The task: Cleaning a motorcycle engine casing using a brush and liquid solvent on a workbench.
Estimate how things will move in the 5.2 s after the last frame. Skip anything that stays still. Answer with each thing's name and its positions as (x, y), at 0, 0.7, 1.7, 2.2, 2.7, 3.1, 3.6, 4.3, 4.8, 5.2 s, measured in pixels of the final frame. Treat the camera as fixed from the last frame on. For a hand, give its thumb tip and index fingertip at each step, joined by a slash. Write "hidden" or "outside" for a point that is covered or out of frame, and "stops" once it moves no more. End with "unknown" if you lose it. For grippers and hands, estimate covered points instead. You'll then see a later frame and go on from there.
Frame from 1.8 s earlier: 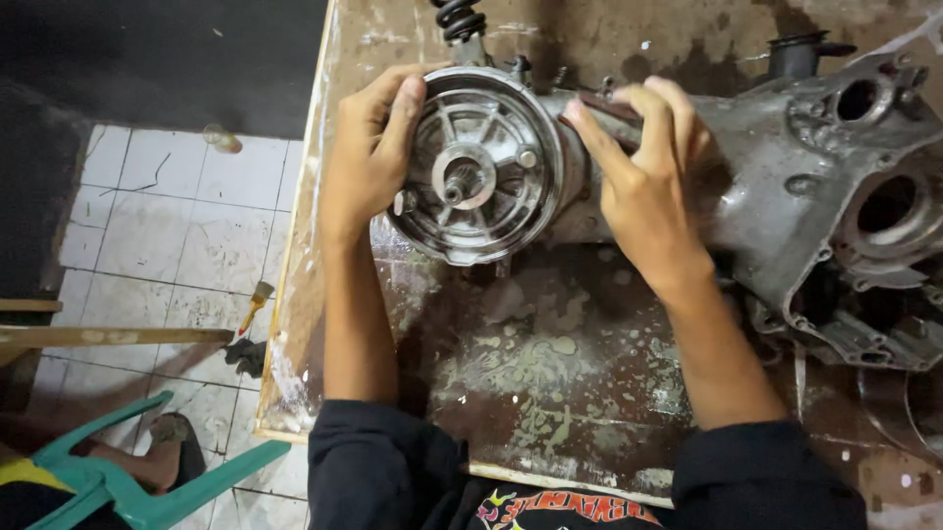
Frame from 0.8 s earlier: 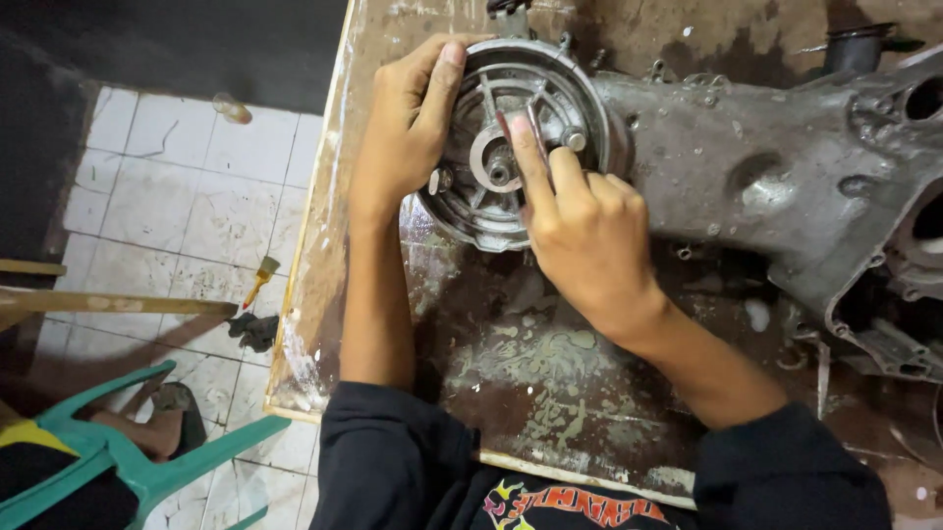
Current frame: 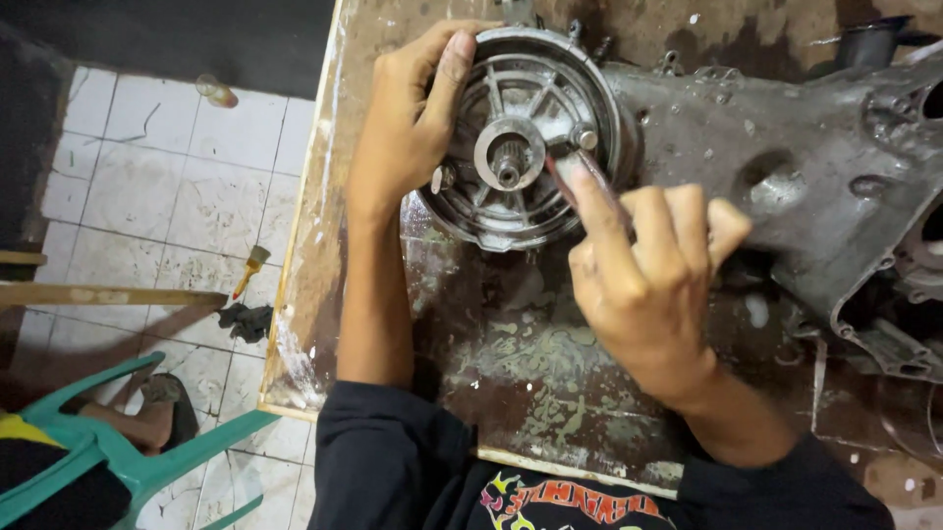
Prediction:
folded piece of sandpaper: (578, 174) (507, 236) (453, 236) (460, 246) (523, 232) (535, 206) (553, 201) (570, 173) (597, 140) (590, 126)
left hand: (467, 38)/(496, 32) (460, 43)/(486, 35) (466, 46)/(478, 39) (434, 43)/(448, 55) (446, 44)/(494, 44) (430, 38)/(453, 80) (437, 41)/(474, 59) (427, 39)/(467, 46) (443, 25)/(476, 28) (448, 33)/(478, 30)
right hand: (607, 214)/(577, 161) (522, 285)/(498, 229) (493, 259)/(456, 221) (495, 264)/(471, 232) (540, 236)/(548, 203) (585, 216)/(581, 200) (556, 208)/(569, 186) (596, 194)/(590, 165) (604, 195)/(608, 129) (613, 159)/(606, 131)

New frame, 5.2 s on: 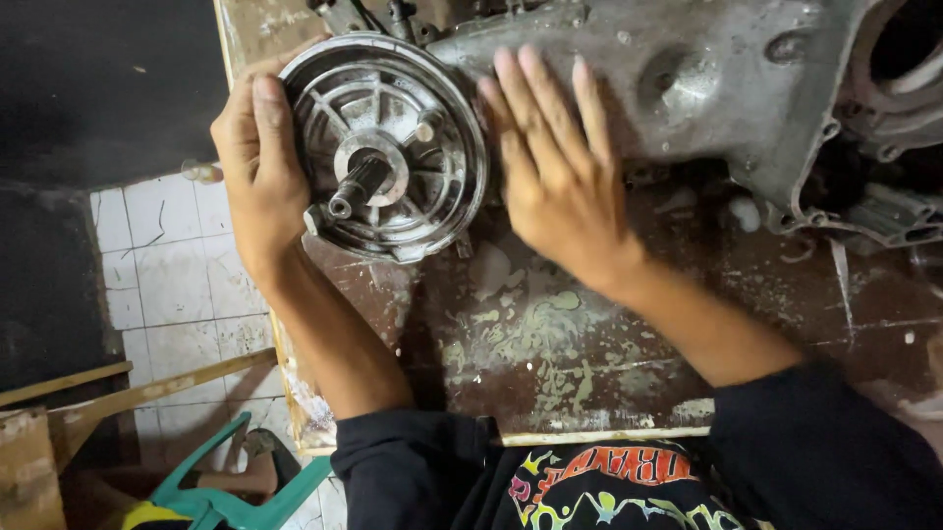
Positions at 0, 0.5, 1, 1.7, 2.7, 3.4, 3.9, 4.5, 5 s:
folded piece of sandpaper: (476, 102) (459, 88) (451, 50) (445, 54) (451, 90) hidden hidden outside (498, 9)
left hand: (270, 80)/(310, 58) (260, 89)/(303, 67) (258, 75)/(298, 59) (255, 82)/(291, 65) (247, 90)/(278, 72) (245, 76)/(281, 63) (245, 71)/(279, 61) (250, 82)/(281, 70) (250, 79)/(285, 68)
right hand: (513, 127)/(490, 103) (507, 152)/(477, 80) (497, 142)/(472, 42) (499, 130)/(454, 55) (501, 156)/(462, 100) (570, 115)/(628, 31) (511, 158)/(545, 63) (581, 73)/outside (524, 90)/(535, 13)

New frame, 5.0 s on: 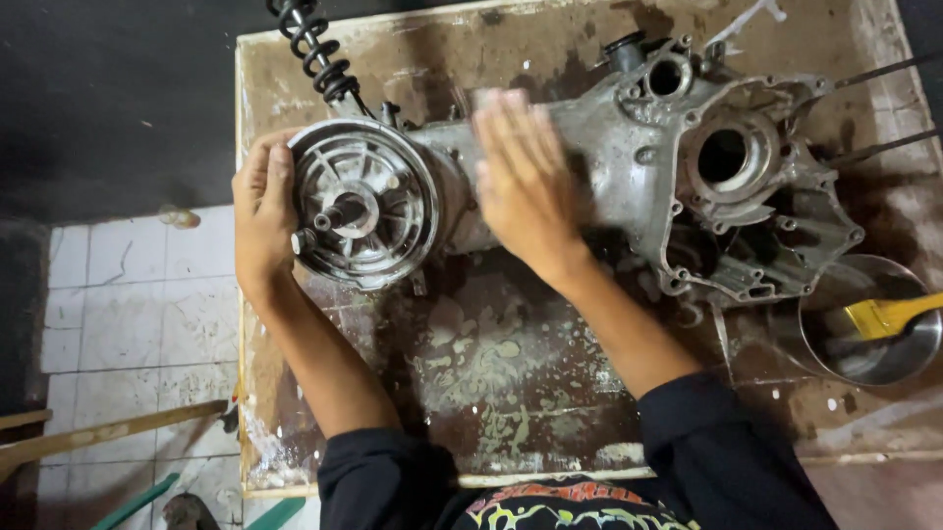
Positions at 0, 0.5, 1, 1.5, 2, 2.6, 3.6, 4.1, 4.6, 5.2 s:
folded piece of sandpaper: (469, 106) (441, 115) (518, 137) (496, 181) (590, 158) (643, 203) (734, 333) (773, 388) hidden hidden
yellow paintbrush with red tip: (890, 314) (890, 314) (890, 314) (890, 314) (890, 314) (890, 314) (890, 314) (890, 314) outside (934, 281)
right hand: (488, 162)/(495, 110) (475, 159)/(459, 117) (541, 191)/(533, 143) (533, 186)/(515, 167) (573, 221)/(588, 169) (695, 229)/(654, 205) (656, 273)/(675, 270) (777, 390)/(786, 388) (831, 315)/(834, 311) (814, 315)/(818, 297)

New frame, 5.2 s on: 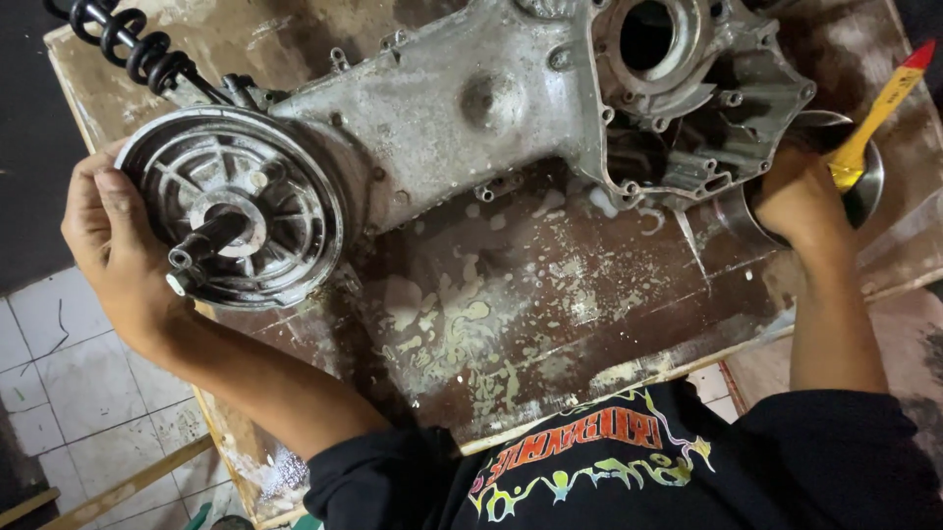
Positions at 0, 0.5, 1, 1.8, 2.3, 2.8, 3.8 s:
folded piece of sandpaper: hidden (807, 183) (795, 206) (818, 191) (590, 306) (501, 193) (499, 201)
yellow paintbrush with red tip: (875, 118) (848, 113) (816, 142) stops
left hand: (109, 175)/(144, 159) (106, 173)/(133, 161) (93, 193)/(133, 183) (96, 185)/(130, 174) (80, 186)/(121, 169) (93, 194)/(132, 173) (91, 185)/(130, 170)
right hand: (763, 186)/(764, 165) (794, 195)/(823, 202) (775, 208)/(789, 186) (818, 196)/(827, 189) (597, 308)/(584, 297) (494, 213)/(493, 190) (515, 226)/(496, 196)

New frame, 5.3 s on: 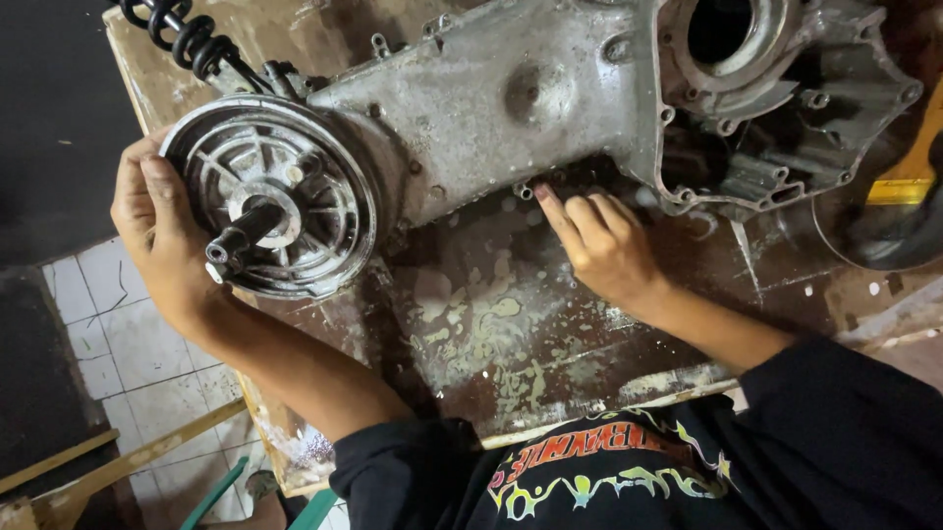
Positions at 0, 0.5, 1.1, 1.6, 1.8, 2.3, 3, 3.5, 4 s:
folded piece of sandpaper: (542, 191) (563, 180) (557, 183) (557, 184) (558, 179) (551, 181) (572, 184) (565, 171) (582, 185)
right hand: (576, 207)/(542, 190) (588, 214)/(569, 183) (564, 211)/(554, 180) (563, 204)/(553, 184) (569, 199)/(557, 176) (560, 202)/(550, 178) (575, 215)/(569, 182) (581, 199)/(565, 170) (583, 209)/(583, 183)

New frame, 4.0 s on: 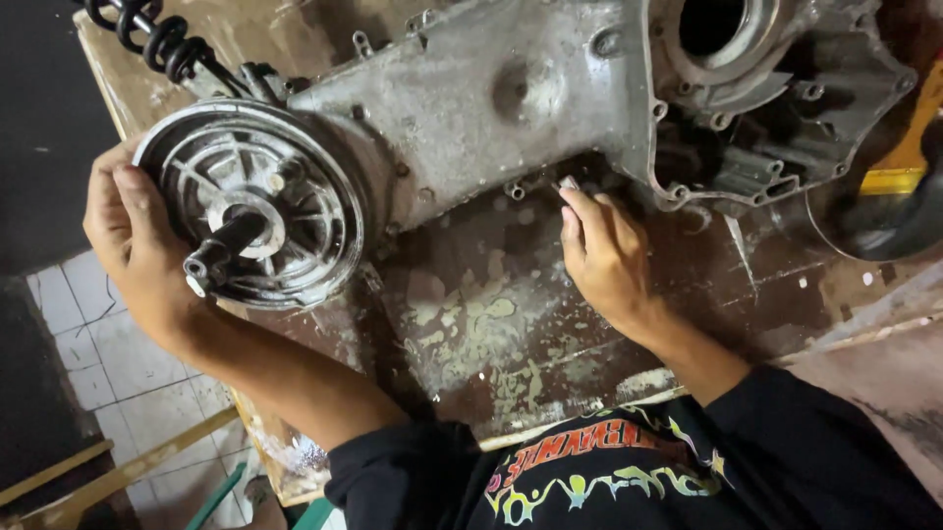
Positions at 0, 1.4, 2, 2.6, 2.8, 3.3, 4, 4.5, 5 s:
folded piece of sandpaper: (567, 185) (551, 169) (543, 183) (537, 184) (527, 184) (540, 179) (540, 210) (554, 180) (548, 175)
right hand: (569, 210)/(569, 183) (568, 179)/(559, 160) (550, 200)/(541, 182) (560, 203)/(537, 186) (547, 206)/(525, 185) (570, 197)/(543, 182) (557, 219)/(546, 205) (548, 196)/(540, 216) (545, 183)/(554, 229)

